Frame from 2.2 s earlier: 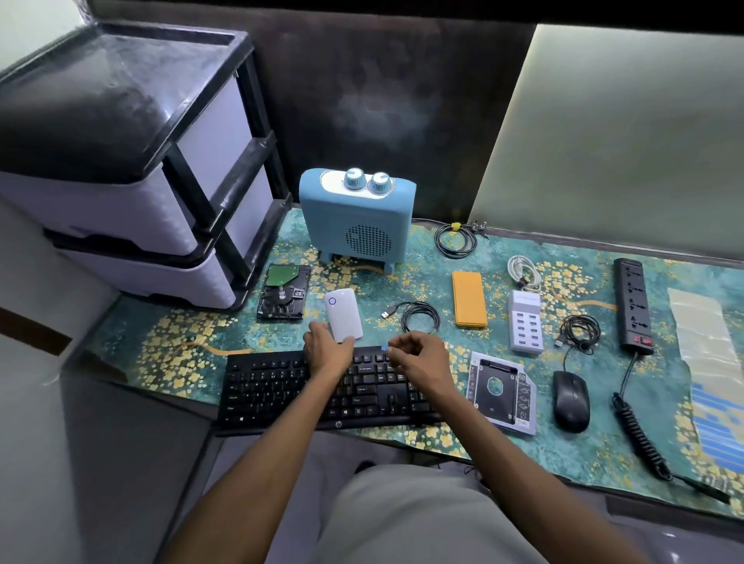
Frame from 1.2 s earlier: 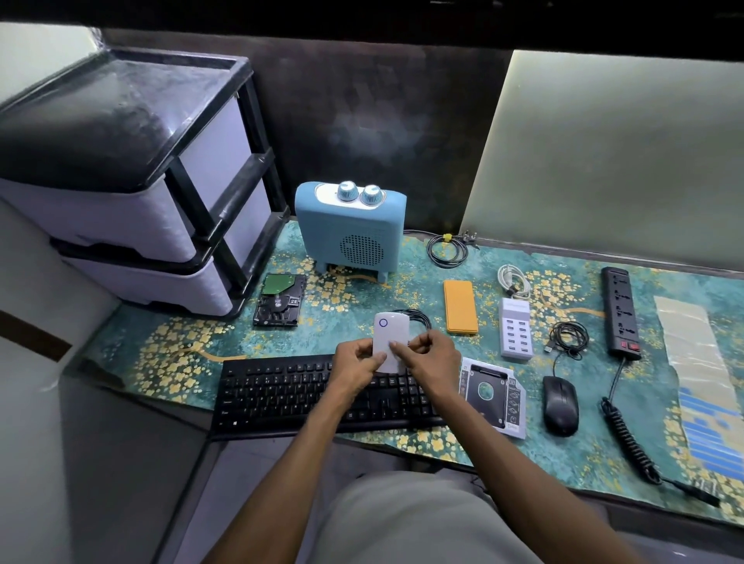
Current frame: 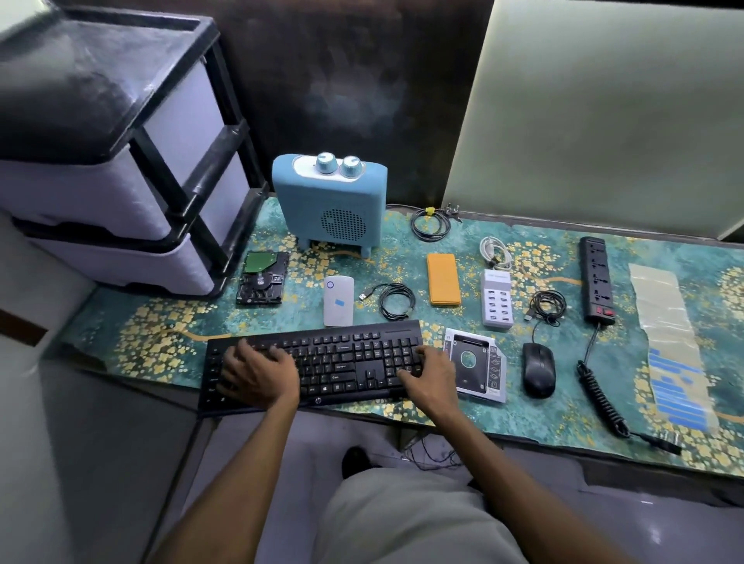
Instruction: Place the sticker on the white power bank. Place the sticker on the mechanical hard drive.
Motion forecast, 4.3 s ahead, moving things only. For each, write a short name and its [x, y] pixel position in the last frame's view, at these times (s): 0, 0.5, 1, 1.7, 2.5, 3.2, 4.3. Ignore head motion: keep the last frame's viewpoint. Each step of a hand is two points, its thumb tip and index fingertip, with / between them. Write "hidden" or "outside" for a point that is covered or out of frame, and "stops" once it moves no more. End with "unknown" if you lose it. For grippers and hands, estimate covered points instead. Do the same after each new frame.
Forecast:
sheet of blue stickers: [671, 347] [671, 347] [671, 347] [671, 347] [675, 346] [658, 338] [645, 339]
small blue sticker: hidden hidden hidden hidden hidden [717, 391] [631, 357]
left hand: [276, 353]/[251, 349] [279, 386]/[249, 386] [380, 339]/[373, 328] [632, 360]/[628, 352] [688, 404]/[689, 394] [703, 385]/[693, 385] [611, 350]/[611, 356]
right hand: [400, 370]/[417, 352] [387, 389]/[403, 372] [444, 374]/[448, 366] [693, 407]/[702, 399] [717, 407]/[738, 407] [715, 402]/[726, 392] [631, 360]/[638, 362]

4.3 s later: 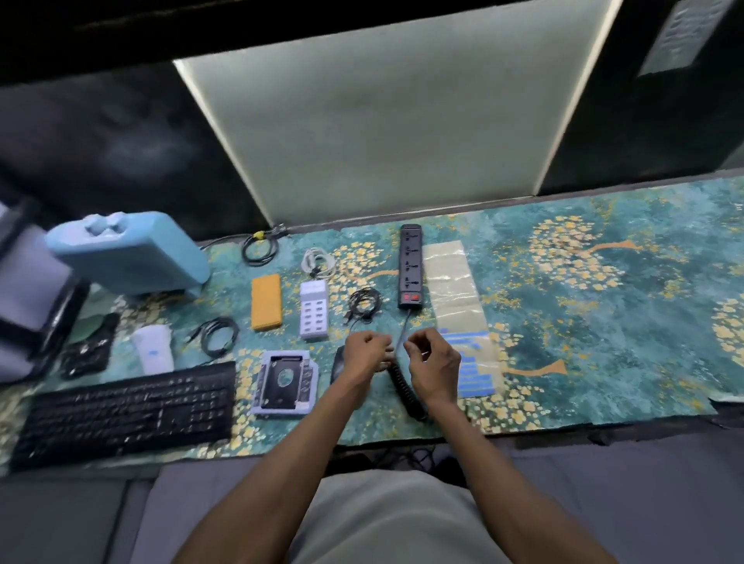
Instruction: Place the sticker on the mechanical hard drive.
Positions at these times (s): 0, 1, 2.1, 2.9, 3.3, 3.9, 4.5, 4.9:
mechanical hard drive: [90, 345] [90, 345] [96, 337] [79, 325] [86, 315] [113, 344] [107, 353] [107, 353]
small blue sticker: [406, 342] [136, 368] [100, 352] hidden hidden hidden hidden hidden
left hand: [391, 340]/[389, 345] [105, 374]/[105, 368] [100, 348]/[73, 343] [7, 334]/[60, 319] [42, 326]/[47, 326] [84, 350]/[75, 347] [188, 346]/[181, 340] [364, 345]/[362, 335]
right hand: [407, 345]/[411, 346] [141, 371]/[139, 370] [101, 354]/[101, 355] [44, 350]/[56, 344] [74, 357]/[85, 355] [101, 361]/[112, 361] [222, 352]/[236, 362] [414, 358]/[421, 371]

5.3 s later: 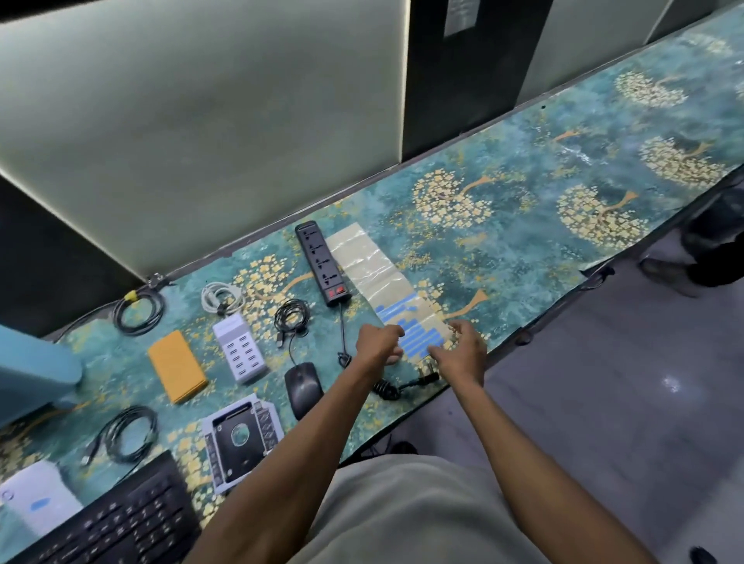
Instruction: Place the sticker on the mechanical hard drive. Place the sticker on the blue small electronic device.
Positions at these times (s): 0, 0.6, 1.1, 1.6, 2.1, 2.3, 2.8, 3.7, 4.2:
small blue heater with two knobs: [33, 372] [33, 372] [33, 372] [33, 372] [33, 372] [33, 372] [33, 372] outside outside
small blue sticker: hidden hidden hidden [424, 314] [416, 316] [368, 329] [169, 407] outside outside
left hand: [401, 336]/[395, 338] [410, 324]/[397, 329] [411, 306]/[411, 309] [412, 303]/[405, 308] [404, 321]/[390, 325] [359, 330]/[356, 329] [102, 425]/[99, 423] outside outside
right hand: [429, 350]/[447, 330] [422, 325]/[442, 310] [418, 318]/[431, 300] [424, 317]/[428, 311] [420, 320]/[422, 318] [370, 331]/[372, 328] [177, 405]/[171, 405] outside outside

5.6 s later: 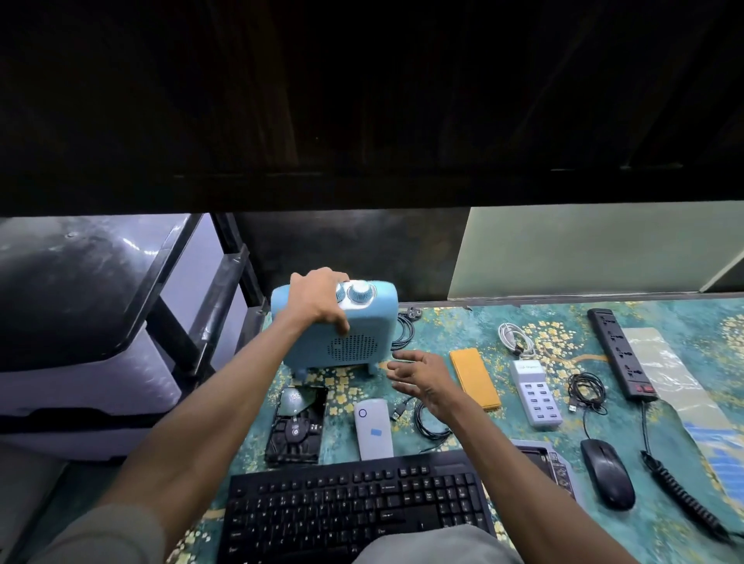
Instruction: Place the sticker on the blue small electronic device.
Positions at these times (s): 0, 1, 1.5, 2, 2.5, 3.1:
left hand: [350, 336]/[340, 302] [370, 367]/[364, 391] [445, 357]/[439, 390] unknown
right hand: [395, 377]/[393, 360] [423, 384]/[426, 390] [540, 377]/[541, 391] unknown

